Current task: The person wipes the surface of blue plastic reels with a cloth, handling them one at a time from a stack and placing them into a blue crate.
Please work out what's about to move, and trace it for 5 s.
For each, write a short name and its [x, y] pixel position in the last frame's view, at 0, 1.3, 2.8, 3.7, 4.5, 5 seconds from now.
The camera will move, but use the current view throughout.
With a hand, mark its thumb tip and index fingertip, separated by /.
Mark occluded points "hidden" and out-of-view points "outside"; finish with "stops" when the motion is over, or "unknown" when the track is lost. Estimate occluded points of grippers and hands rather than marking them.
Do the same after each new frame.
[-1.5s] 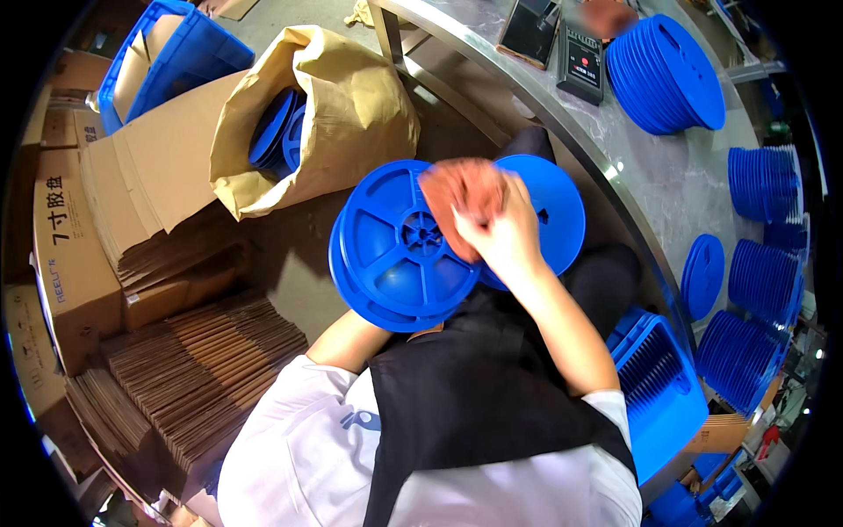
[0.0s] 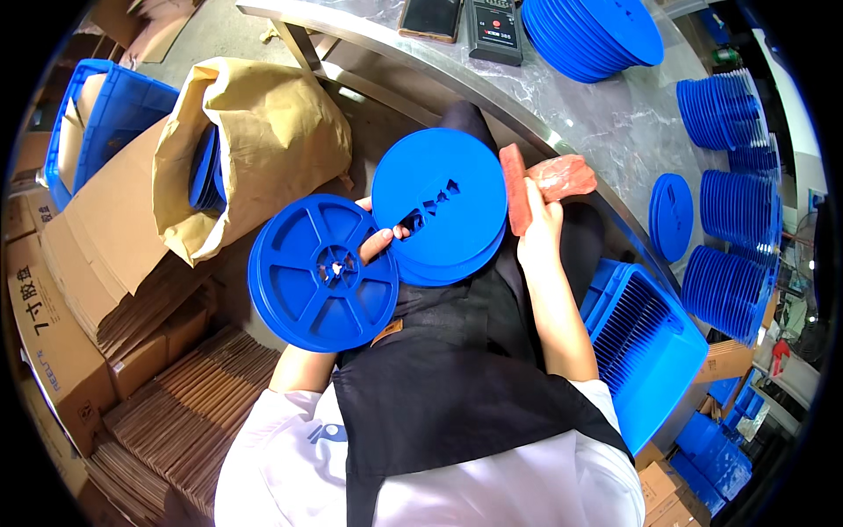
reddish-brown wiping cloth pad: [533, 184] [431, 200] [407, 281] [425, 260] [492, 208] [440, 211]
bunch of blue plastic reels: [324, 273] [323, 262] [342, 250] [327, 269] [329, 259] [346, 244]
left hand: [401, 228]/[385, 187] [384, 230]/[370, 190] [408, 218]/[396, 173] [381, 255]/[387, 230] [399, 235]/[389, 213] [408, 217]/[401, 188]
right hand: [526, 183]/[524, 173] [442, 218]/[453, 181] [409, 286]/[410, 254] [447, 264]/[448, 231] [487, 210]/[490, 196] [437, 219]/[445, 198]

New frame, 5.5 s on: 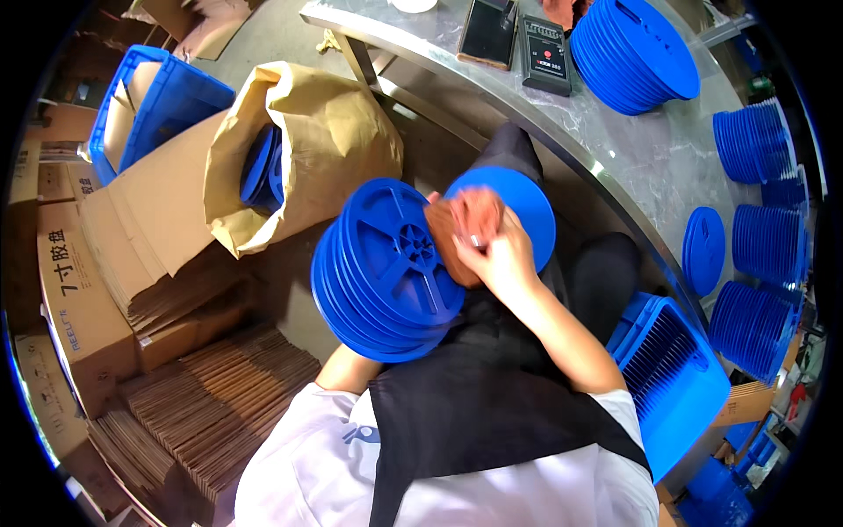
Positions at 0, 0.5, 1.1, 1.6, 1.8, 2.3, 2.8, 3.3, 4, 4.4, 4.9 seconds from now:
reddish-brown wiping cloth pad: [464, 227] [467, 269] [461, 276] [583, 210] [489, 200] [520, 217] [607, 300] [681, 185] [701, 55] [705, 209] [701, 303]
bunch of blue plastic reels: [386, 269] [368, 278] [367, 277] [405, 245] [399, 230] [396, 230] [470, 93] outside outside [668, 27] [668, 27]
short stack of blue reels: [703, 250] [703, 250] [703, 250] [703, 250] [703, 250] [703, 250] [703, 250] [703, 250] [703, 250] [703, 250] [677, 215]
left hand: [432, 244]/[424, 211] [437, 257]/[432, 234] [431, 264]/[419, 240] [452, 231]/[454, 204] [437, 227]/[442, 200] [438, 220]/[458, 196] [505, 76]/[514, 78] outside outside outside [670, 179]/[670, 161]
right hand: [456, 249]/[465, 218] [489, 283]/[490, 247] [480, 293]/[470, 262] [543, 189]/[529, 181] [459, 212]/[455, 194] [494, 240]/[486, 207] [611, 298]/[605, 283] [704, 194]/[693, 155] [717, 76]/[707, 45] [719, 222]/[712, 168] [707, 319]/[716, 298]

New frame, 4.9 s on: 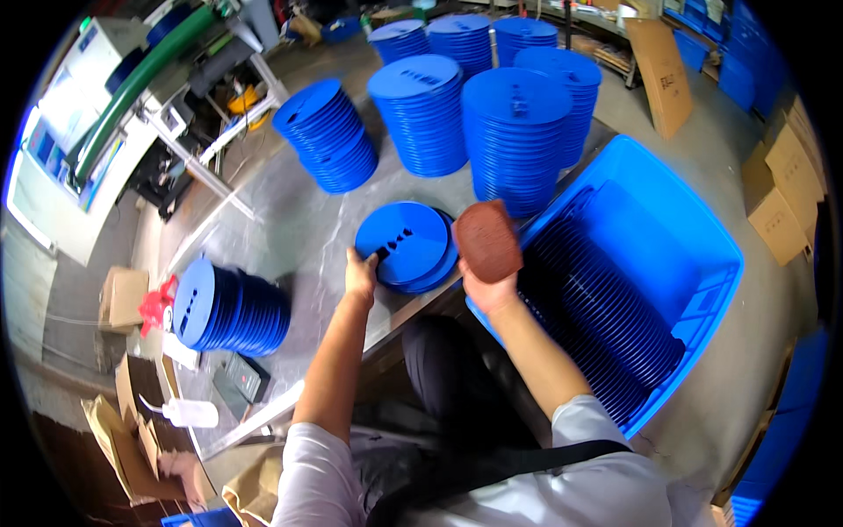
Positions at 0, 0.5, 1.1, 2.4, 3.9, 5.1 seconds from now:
reddish-brown wiping cloth pad: [487, 241] [525, 133] [616, 133] [504, 261] [360, 405] [342, 410]
short stack of blue reels: [411, 250] [447, 104] [495, 94] [387, 153] hidden hidden
tall stack of blue reels: [515, 138] [515, 138] [515, 138] [410, 195] [449, 202] [449, 202]
bunch of blue plastic reels: hidden hidden hidden hidden [328, 422] [320, 459]
left hand: [376, 257]/[364, 249] [441, 179]/[389, 156] [446, 141]/[427, 145] [360, 202]/[388, 197] [327, 439]/[309, 418] [314, 503]/[318, 476]
right hand: [507, 231]/[488, 215] [519, 139]/[508, 97] [636, 131]/[618, 108] [523, 247]/[503, 231] [367, 405]/[342, 378] [341, 403]/[329, 397]

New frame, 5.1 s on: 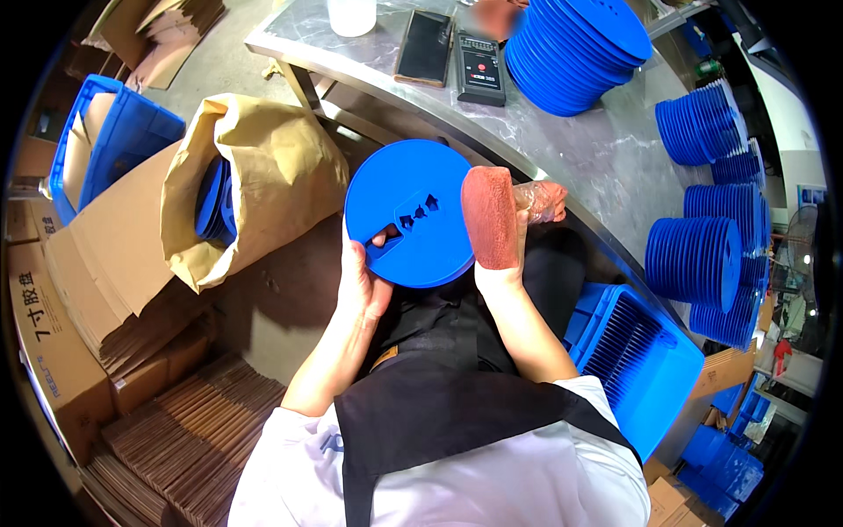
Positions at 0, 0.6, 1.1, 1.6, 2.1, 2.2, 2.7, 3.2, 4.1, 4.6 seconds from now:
reddish-brown wiping cloth pad: [498, 213] [512, 178] [484, 171] [446, 241] [548, 193] [544, 175] [422, 263] [372, 356] [448, 275] [396, 293]
bunch of blue plastic reels: [412, 213] [426, 216] [426, 219] [414, 217] [439, 213] [440, 215] [360, 278] [355, 265] [339, 310] [313, 317]
left hand: [341, 246]/[370, 218] [380, 245]/[360, 210] [384, 254]/[370, 218] [375, 256]/[365, 222] [402, 242]/[383, 205] [397, 245]/[381, 210] [423, 245]/[406, 198] [418, 235]/[401, 199] [394, 270]/[377, 229] [382, 266]/[378, 222]
right hand: [523, 217]/[494, 185] [499, 185]/[514, 165] [473, 185]/[494, 156] [458, 242]/[455, 221] [556, 192]/[543, 172] [543, 171]/[533, 162] [413, 282]/[419, 234] [379, 347]/[361, 323] [458, 276]/[462, 249] [407, 281]/[395, 267]

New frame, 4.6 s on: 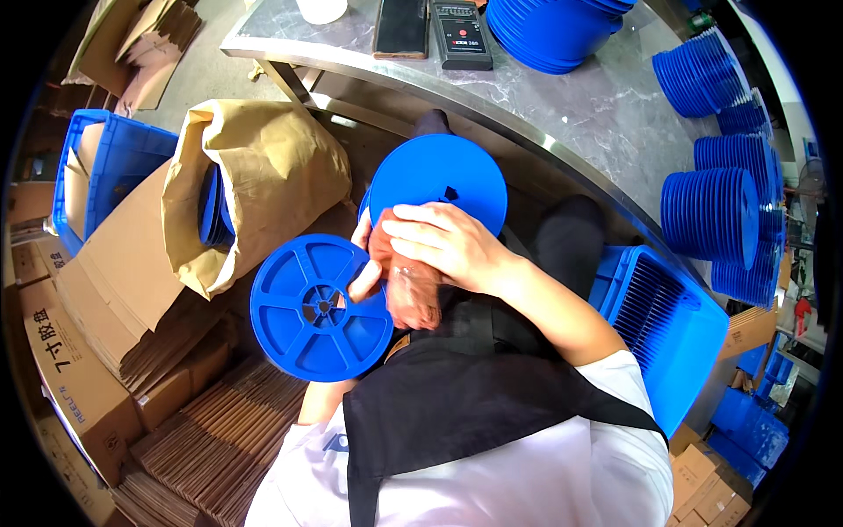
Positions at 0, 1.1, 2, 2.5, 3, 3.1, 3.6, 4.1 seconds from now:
reddish-brown wiping cloth pad: [404, 274] [311, 224] [454, 157] [457, 240] [526, 176] [435, 223] [378, 201] [431, 230]
bunch of blue plastic reels: [323, 307] [356, 297] [337, 299] [335, 302] [344, 284] [350, 271] [351, 279] [338, 289]
left hand: [388, 248]/[379, 203] [395, 261]/[371, 218] [394, 263]/[373, 220] [391, 255]/[376, 217] [396, 235]/[381, 202] [402, 235]/[388, 200] [386, 242]/[374, 210] [398, 260]/[400, 239]
right hand: [415, 260]/[400, 246] [325, 240]/[318, 194] [448, 166]/[462, 153] [460, 230]/[455, 216] [469, 200]/[463, 171] [421, 242]/[417, 203] [382, 227]/[374, 189] [442, 233]/[447, 204]

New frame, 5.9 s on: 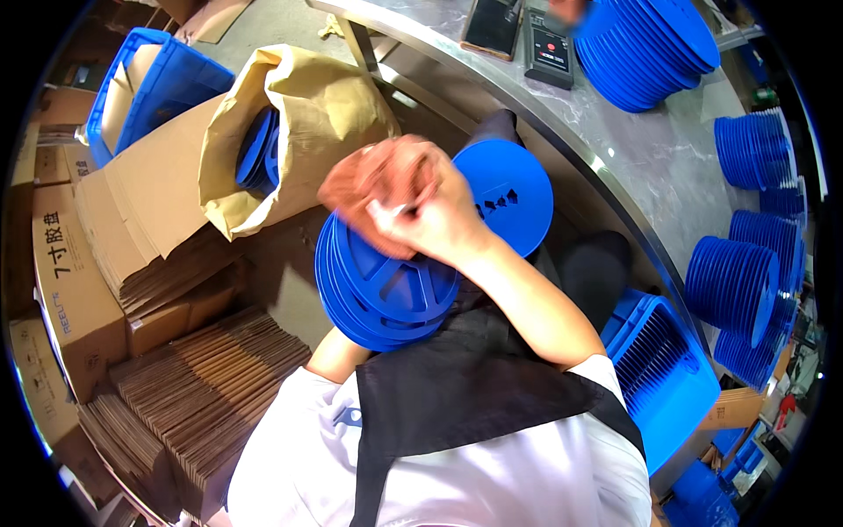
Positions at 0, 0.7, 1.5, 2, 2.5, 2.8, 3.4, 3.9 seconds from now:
reddish-brown wiping cloth pad: [375, 191] [474, 249] [547, 205] [472, 102] [470, 258] [440, 172] [553, 203] [502, 277]
bunch of blue plastic reels: [387, 273] [359, 262] [358, 268] [355, 274] [359, 277] [359, 274] [362, 267] [399, 225]
single blue plastic reel: hidden [476, 195] [468, 197] [255, 150] stops
left hand: [437, 242]/[436, 216] [426, 245]/[428, 228] [422, 230]/[424, 222] [402, 236]/[403, 216] [415, 254]/[419, 221] [416, 258]/[417, 222] [417, 242]/[416, 216] [474, 225]/[473, 196]
right hand: [390, 219]/[389, 183] [480, 259]/[489, 232] [547, 202]/[531, 166] [477, 92]/[448, 71] [481, 272]/[482, 245] [448, 191]/[456, 159] [542, 201]/[543, 189] [477, 297]/[490, 245]

